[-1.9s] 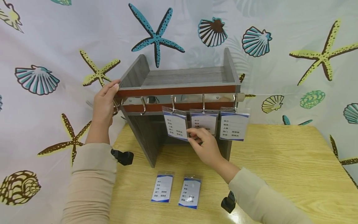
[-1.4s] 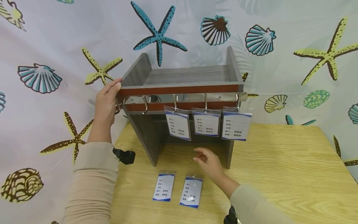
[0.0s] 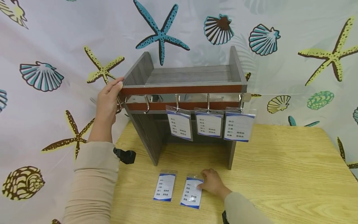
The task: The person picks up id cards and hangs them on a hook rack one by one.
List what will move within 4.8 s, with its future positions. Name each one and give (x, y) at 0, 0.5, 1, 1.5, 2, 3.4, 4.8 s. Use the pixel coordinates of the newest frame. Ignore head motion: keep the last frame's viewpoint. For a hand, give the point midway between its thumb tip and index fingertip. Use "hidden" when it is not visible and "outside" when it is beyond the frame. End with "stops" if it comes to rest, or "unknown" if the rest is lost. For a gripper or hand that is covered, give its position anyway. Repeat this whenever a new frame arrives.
white and blue ID card in clear sleeve: (192, 192) (192, 192) (191, 191) (193, 188) (191, 184) (166, 151) (149, 131)
right hand: (188, 173) (187, 175) (187, 176) (189, 168) (185, 164) (161, 134) (143, 114)

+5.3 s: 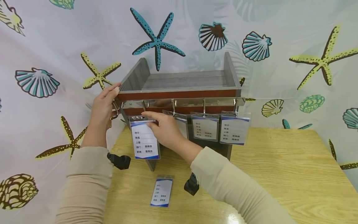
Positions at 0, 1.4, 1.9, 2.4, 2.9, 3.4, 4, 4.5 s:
white and blue ID card in clear sleeve: (145, 138) (145, 135) (147, 136) (146, 130) (148, 128) stops
left hand: (117, 87) (117, 87) (117, 87) (117, 87) (116, 87) (117, 87) (101, 90) (102, 118)
right hand: (139, 117) (138, 117) (141, 116) (141, 116) (142, 117) (146, 119) (168, 123) (201, 112)

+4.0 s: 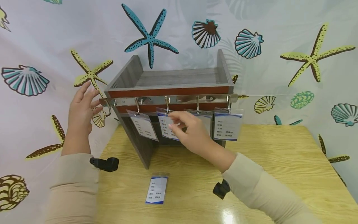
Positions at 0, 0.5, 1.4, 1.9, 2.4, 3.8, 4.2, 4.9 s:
white and blue ID card in clear sleeve: (157, 189) (157, 189) (157, 189) (157, 189) (158, 189) (161, 189) (157, 191) (150, 182)
left hand: (93, 87) (95, 117) (136, 154) (144, 166) (147, 171) (151, 172) (148, 171) (142, 161)
right hand: (161, 120) (194, 109) (215, 90) (212, 88) (209, 89) stops

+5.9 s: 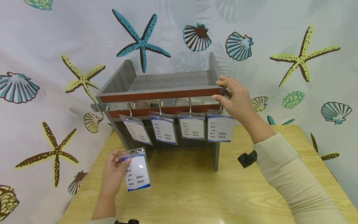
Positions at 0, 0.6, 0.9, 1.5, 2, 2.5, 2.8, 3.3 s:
white and blue ID card in clear sleeve: (135, 169) (120, 155) (113, 149) (106, 143) (104, 141) (104, 141) (104, 142) (106, 138)
left hand: (124, 151) (108, 136) (102, 131) (96, 123) (93, 120) (95, 120) stops

